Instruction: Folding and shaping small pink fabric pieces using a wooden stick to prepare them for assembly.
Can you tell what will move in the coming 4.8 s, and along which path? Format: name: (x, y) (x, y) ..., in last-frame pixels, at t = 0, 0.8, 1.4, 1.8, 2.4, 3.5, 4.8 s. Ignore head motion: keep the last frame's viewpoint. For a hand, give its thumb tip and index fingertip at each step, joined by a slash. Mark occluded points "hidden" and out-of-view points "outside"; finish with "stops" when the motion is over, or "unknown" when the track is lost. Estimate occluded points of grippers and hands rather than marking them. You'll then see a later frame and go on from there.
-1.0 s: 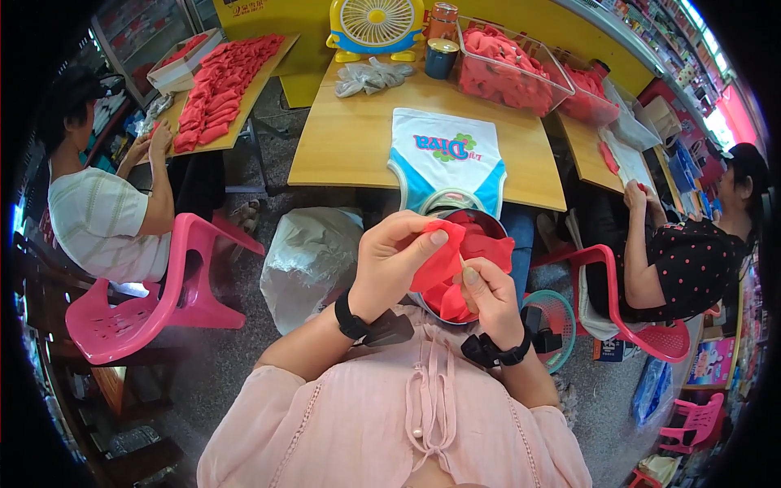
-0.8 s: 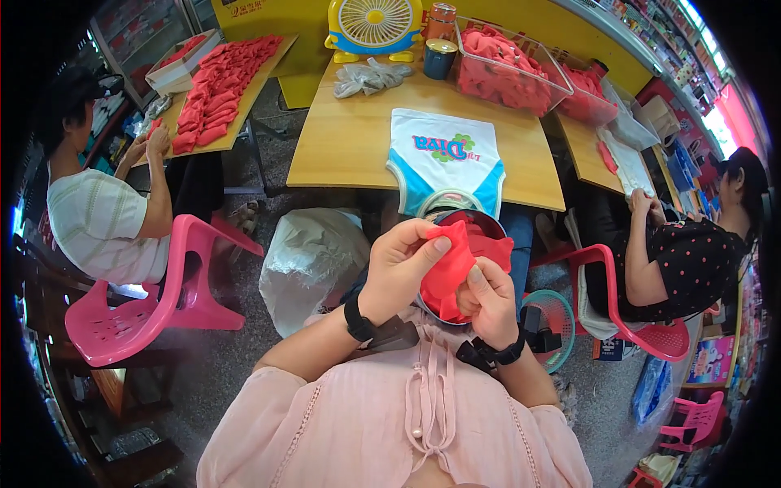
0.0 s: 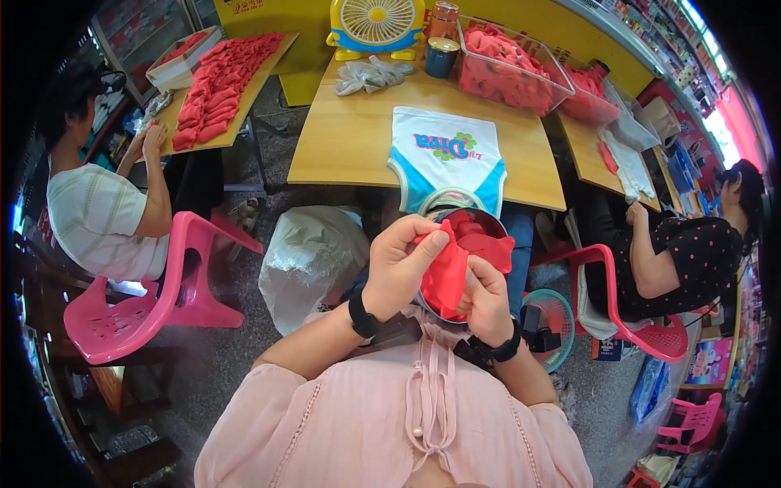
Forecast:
thin wooden stick: hidden hidden hidden hidden hidden (491, 168) (480, 150)
small pink fabric piece: (445, 270) (446, 267) (443, 265) (443, 266) (440, 258) (440, 291) (440, 291)
left hand: (442, 237)/(443, 236) (441, 236)/(440, 235) (450, 241)/(446, 239) (452, 255)/(452, 258) (447, 246)/(454, 247) (443, 251)/(446, 221) (441, 172)/(432, 156)
right hand: (464, 268)/(447, 268) (468, 265)/(449, 261) (461, 267)/(455, 263) (464, 268)/(454, 263) (468, 265)/(458, 263) (506, 182)/(502, 180) (500, 253)/(504, 243)

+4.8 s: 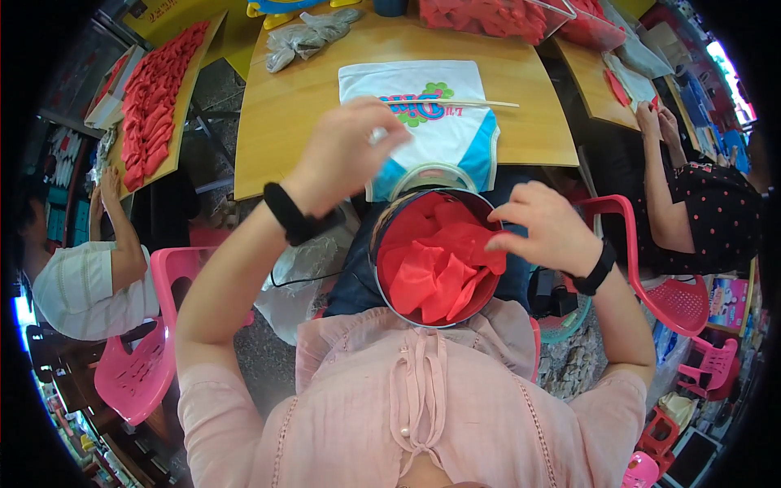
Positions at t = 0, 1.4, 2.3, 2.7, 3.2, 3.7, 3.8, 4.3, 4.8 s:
small pink fabric piece: (477, 246) (452, 264) (437, 307) (470, 296) (440, 295) (438, 322) (438, 332) (438, 313) (433, 320)
left hand: (409, 147)/(394, 126) (442, 228)/(431, 214) (418, 239)/(435, 248) (427, 260)/(422, 255) (445, 259)/(431, 249) (437, 268)/(438, 280) (436, 269)/(434, 288) (451, 276)/(435, 270) (425, 266)/(432, 249)
right hand: (499, 239)/(504, 223) (456, 232)/(458, 218) (448, 250)/(453, 247) (488, 239)/(482, 245) (458, 261)/(465, 254) (463, 252)/(463, 249) (459, 252)/(459, 249) (456, 264)/(460, 258) (473, 271)/(466, 270)

